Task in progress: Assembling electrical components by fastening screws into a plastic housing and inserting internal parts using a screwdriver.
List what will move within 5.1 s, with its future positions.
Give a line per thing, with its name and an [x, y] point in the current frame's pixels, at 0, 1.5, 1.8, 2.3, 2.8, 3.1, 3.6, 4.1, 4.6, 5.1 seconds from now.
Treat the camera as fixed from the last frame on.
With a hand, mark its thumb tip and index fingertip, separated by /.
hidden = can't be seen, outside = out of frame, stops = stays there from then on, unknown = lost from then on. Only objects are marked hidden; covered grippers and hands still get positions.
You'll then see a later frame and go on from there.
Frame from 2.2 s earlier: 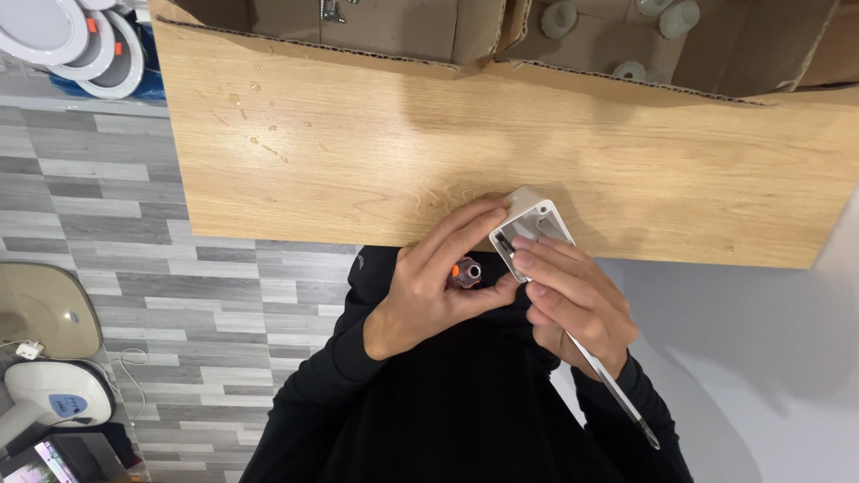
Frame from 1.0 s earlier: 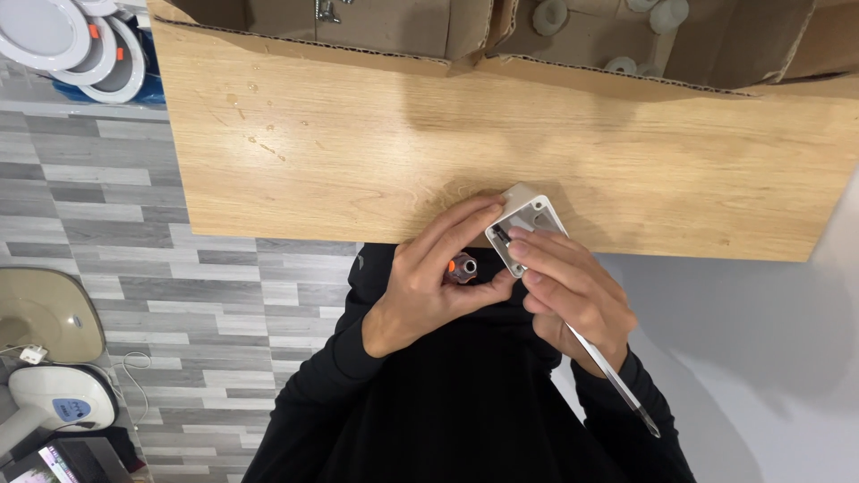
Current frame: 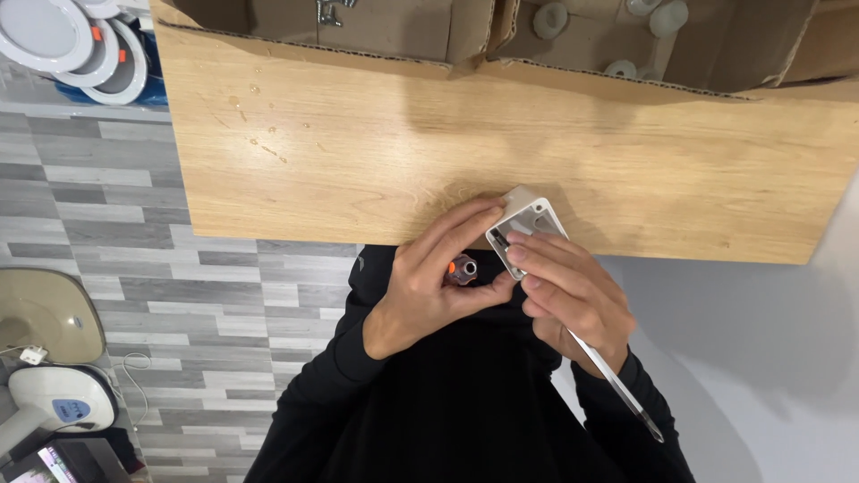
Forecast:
long metal screwdriver shaft: [577, 337] [607, 342] [598, 344] [573, 353] [607, 325] [603, 321] [609, 328] [610, 323] stops
right hand: [509, 304]/[517, 279] [534, 304]/[532, 284] [522, 294]/[523, 274] [507, 298]/[516, 282] [530, 288]/[526, 271] [527, 288]/[524, 272] [533, 291]/[531, 276] [523, 283]/[523, 269] [518, 275]/[519, 264] [521, 274]/[522, 266]

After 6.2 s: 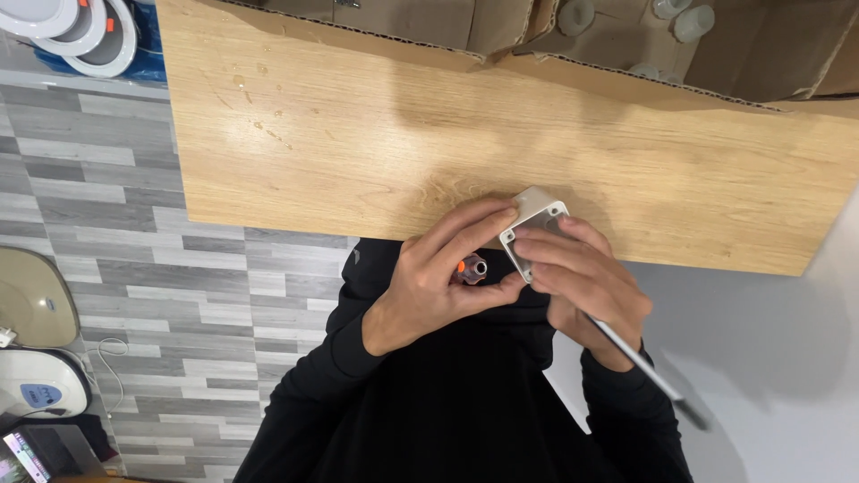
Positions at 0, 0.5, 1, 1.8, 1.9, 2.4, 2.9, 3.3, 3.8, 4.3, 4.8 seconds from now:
long metal screwdriver shaft: [612, 338] [635, 327] [632, 326] [633, 325] [632, 330] [628, 326] [625, 326] [620, 335] [609, 340] [617, 326] [714, 331]
right hand: [529, 258]/[531, 260] [544, 270]/[548, 261] [541, 273]/[544, 266] [541, 273]/[542, 264] [543, 277]/[545, 267] [540, 271]/[543, 264] [538, 271]/[541, 265] [535, 278]/[541, 267] [522, 272]/[532, 261] [536, 272]/[536, 262] [649, 293]/[644, 292]

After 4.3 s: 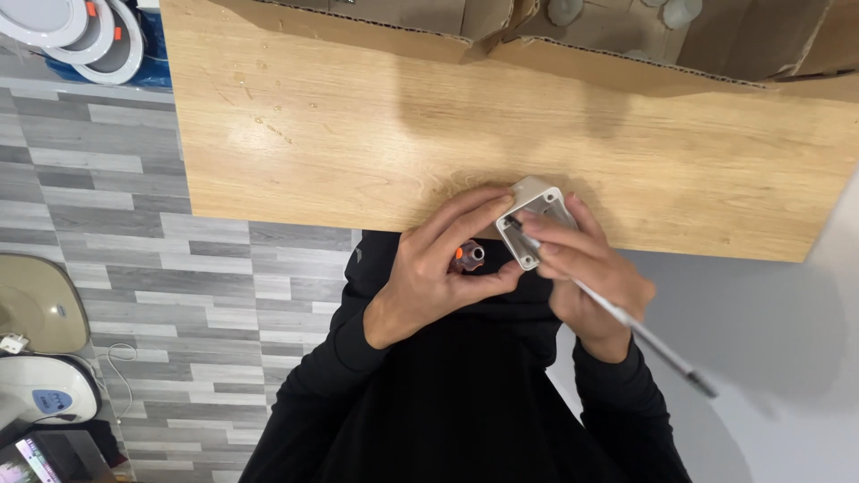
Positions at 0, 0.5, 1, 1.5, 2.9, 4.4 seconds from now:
long metal screwdriver shaft: [612, 309] [707, 310] [722, 316] [680, 308] [674, 205] [654, 187]
right hand: [530, 258]/[531, 248] [642, 275]/[638, 275] [656, 283]/[670, 261] [620, 278]/[625, 279] [574, 248]/[579, 232] [569, 234]/[571, 228]

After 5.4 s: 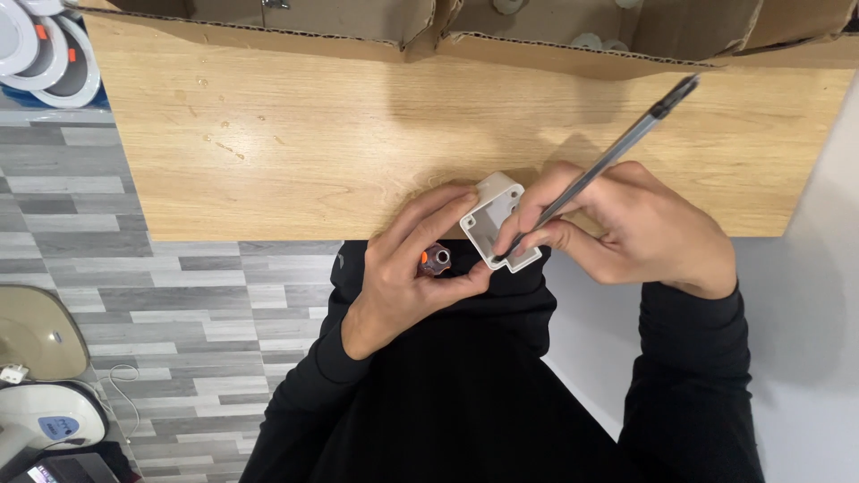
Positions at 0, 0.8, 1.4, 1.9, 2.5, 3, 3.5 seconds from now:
white square plastic housing: [499, 221] [498, 222] [497, 221] [496, 226] [507, 232] [507, 238] [730, 196]
long metal screwdriver shaft: [596, 169] [591, 172] [583, 161] [533, 169] [651, 117] [619, 148] [614, 169]
orange and black screwdriver handle: [434, 259] [433, 259] [433, 259] [434, 260] [435, 264] [432, 272] [524, 256]
left hand: [487, 244]/[468, 199] [487, 245]/[471, 199] [488, 246]/[470, 200] [494, 248]/[473, 201] [497, 260]/[477, 206] [502, 281]/[475, 218] [650, 256]/[699, 159]
right hand: [527, 227]/[516, 230] [528, 230]/[509, 234] [532, 229]/[507, 229] [518, 241]/[503, 249] [626, 172]/[615, 152] [643, 174]/[636, 160] [636, 181]/[631, 171]

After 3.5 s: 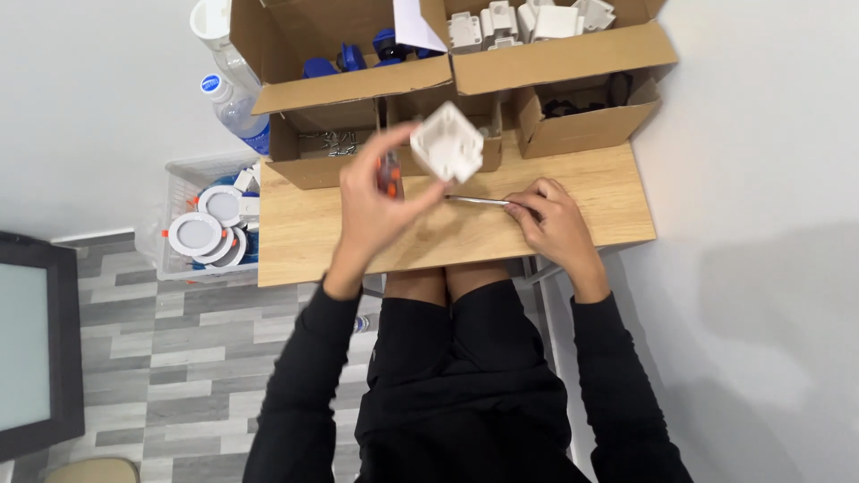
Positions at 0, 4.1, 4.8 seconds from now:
white square plastic housing: [447, 144] [469, 18] [469, 18]
long metal screwdriver shaft: [494, 203] [491, 199] [508, 300]
orange and black screwdriver handle: [389, 176] hidden [425, 328]
left hand: [449, 181]/[419, 129] [347, 444]/[373, 431] [444, 323]/[451, 327]
right hand: [508, 206]/[505, 202] [505, 202]/[505, 195] [480, 308]/[477, 305]

